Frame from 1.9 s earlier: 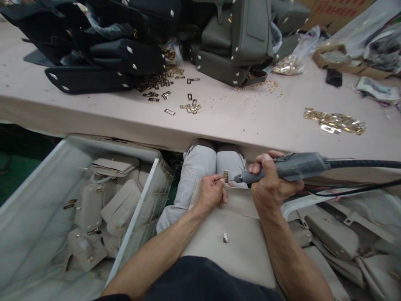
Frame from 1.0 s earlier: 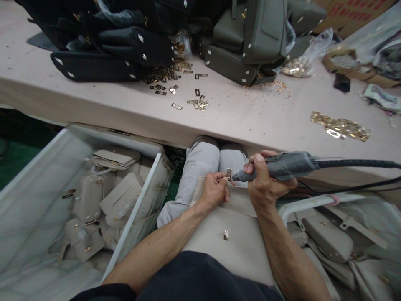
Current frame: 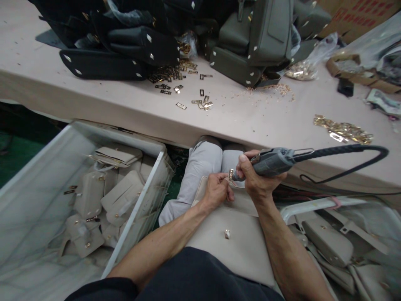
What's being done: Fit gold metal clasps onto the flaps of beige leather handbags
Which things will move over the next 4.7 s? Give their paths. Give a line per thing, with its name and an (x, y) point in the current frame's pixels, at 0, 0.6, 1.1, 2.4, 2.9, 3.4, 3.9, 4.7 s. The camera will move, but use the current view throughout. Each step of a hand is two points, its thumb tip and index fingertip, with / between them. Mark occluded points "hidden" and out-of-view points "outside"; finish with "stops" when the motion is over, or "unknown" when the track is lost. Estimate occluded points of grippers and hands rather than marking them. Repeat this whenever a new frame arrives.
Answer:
grey electric screwdriver: (267, 164) (272, 162) (322, 177) (308, 174) (284, 172) (260, 179) (257, 176) (256, 177)
right hand: (241, 155)/(245, 159) (251, 152)/(251, 157) (297, 155)/(295, 160) (304, 158)/(301, 163) (277, 158)/(277, 161) (244, 173)/(247, 173) (241, 173)/(246, 171) (238, 173)/(244, 172)

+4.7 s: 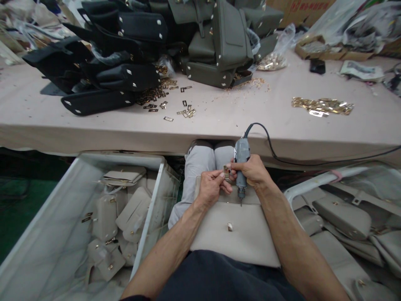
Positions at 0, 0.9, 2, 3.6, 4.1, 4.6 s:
grey electric screwdriver: (242, 166) (262, 156) (265, 157) (248, 158) (245, 157) (253, 165)
right hand: (225, 165)/(232, 163) (246, 148)/(250, 151) (241, 147)/(246, 151) (221, 156)/(229, 159) (222, 155)/(227, 158) (226, 161)/(232, 166)

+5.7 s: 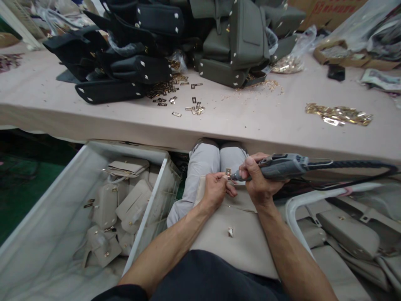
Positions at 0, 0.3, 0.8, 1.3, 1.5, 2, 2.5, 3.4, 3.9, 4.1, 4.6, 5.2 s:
grey electric screwdriver: (273, 168) (284, 170) (299, 172) (299, 171) (299, 169) (314, 152) (308, 140) (299, 121) stops
beige leather handbag: (233, 229) (233, 229) (234, 231) (235, 231) (235, 231) (236, 229) (241, 218) (238, 179) (240, 171) (239, 177) (239, 175) (246, 193)
gold clasp plate: (228, 173) (229, 173) (230, 172) (231, 173) (231, 172) (230, 173) (237, 165) hidden hidden hidden hidden hidden
left hand: (232, 177)/(236, 182) (232, 176)/(238, 181) (236, 176)/(239, 182) (235, 177)/(238, 179) (234, 177)/(238, 179) (234, 174)/(237, 178) (240, 168)/(241, 173) (237, 139)/(233, 143) (247, 99)/(238, 112) (250, 105)/(242, 120) (213, 138)/(210, 152) (226, 148)/(223, 145)
right hand: (248, 159)/(251, 165) (266, 156)/(267, 162) (282, 157)/(284, 164) (295, 154)/(296, 162) (293, 154)/(296, 162) (313, 133)/(314, 141) unknown

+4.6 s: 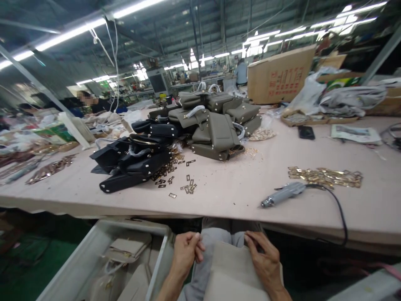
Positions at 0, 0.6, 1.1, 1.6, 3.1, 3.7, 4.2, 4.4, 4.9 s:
beige leather handbag: (237, 274) outside outside outside outside outside outside outside outside
gold clasp plate: hidden hidden (252, 240) (254, 234) (251, 242) (262, 243) (262, 242) (263, 243) (265, 244)
left hand: (202, 229)/(203, 241) (219, 235)/(215, 231) (250, 242)/(252, 244) (251, 245)/(250, 243) (248, 247)/(251, 246) (247, 243)/(250, 246) stops
right hand: (249, 239)/(247, 236) (254, 240)/(252, 239) (257, 240)/(256, 241) (257, 232)/(258, 235) (251, 235)/(256, 246) (264, 229)/(254, 233) (267, 243)/(255, 231) (268, 245)/(255, 231) (263, 244)/(257, 233)

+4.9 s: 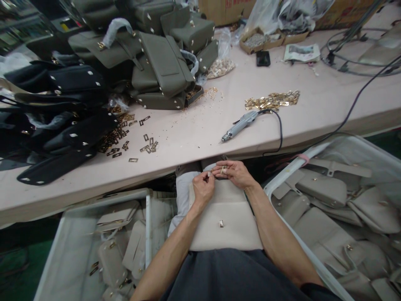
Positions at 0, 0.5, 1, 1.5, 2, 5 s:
gold clasp plate: (224, 171) (223, 171) (228, 168) (214, 175) (213, 179) (295, 76)
right hand: (222, 171)/(218, 165) (223, 168)/(219, 164) (227, 165)/(223, 161) (213, 175)/(214, 173) (213, 183)/(213, 182) (299, 71)/(291, 70)

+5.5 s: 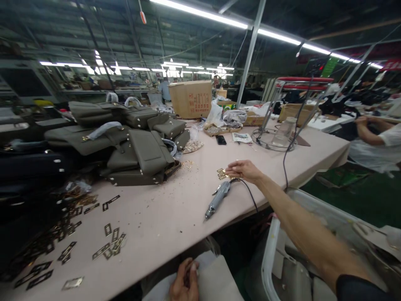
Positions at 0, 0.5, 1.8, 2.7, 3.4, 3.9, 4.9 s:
beige leather handbag: (212, 283) outside outside outside outside outside outside
gold clasp plate: (222, 183) (192, 214) stops
gold clasp plate: hidden hidden hidden (250, 180) (255, 181) (255, 185) (255, 198)
left hand: (193, 266)/(191, 261) (189, 278)/(189, 264) (198, 273)/(197, 272) (198, 274)/(196, 272) (199, 276)/(196, 276) (199, 276)/(195, 275) (204, 287)/(207, 283)
right hand: (231, 170)/(229, 167) (220, 175)/(215, 171) (244, 167)/(244, 165) (253, 181)/(253, 180) (257, 183)/(257, 184) unknown

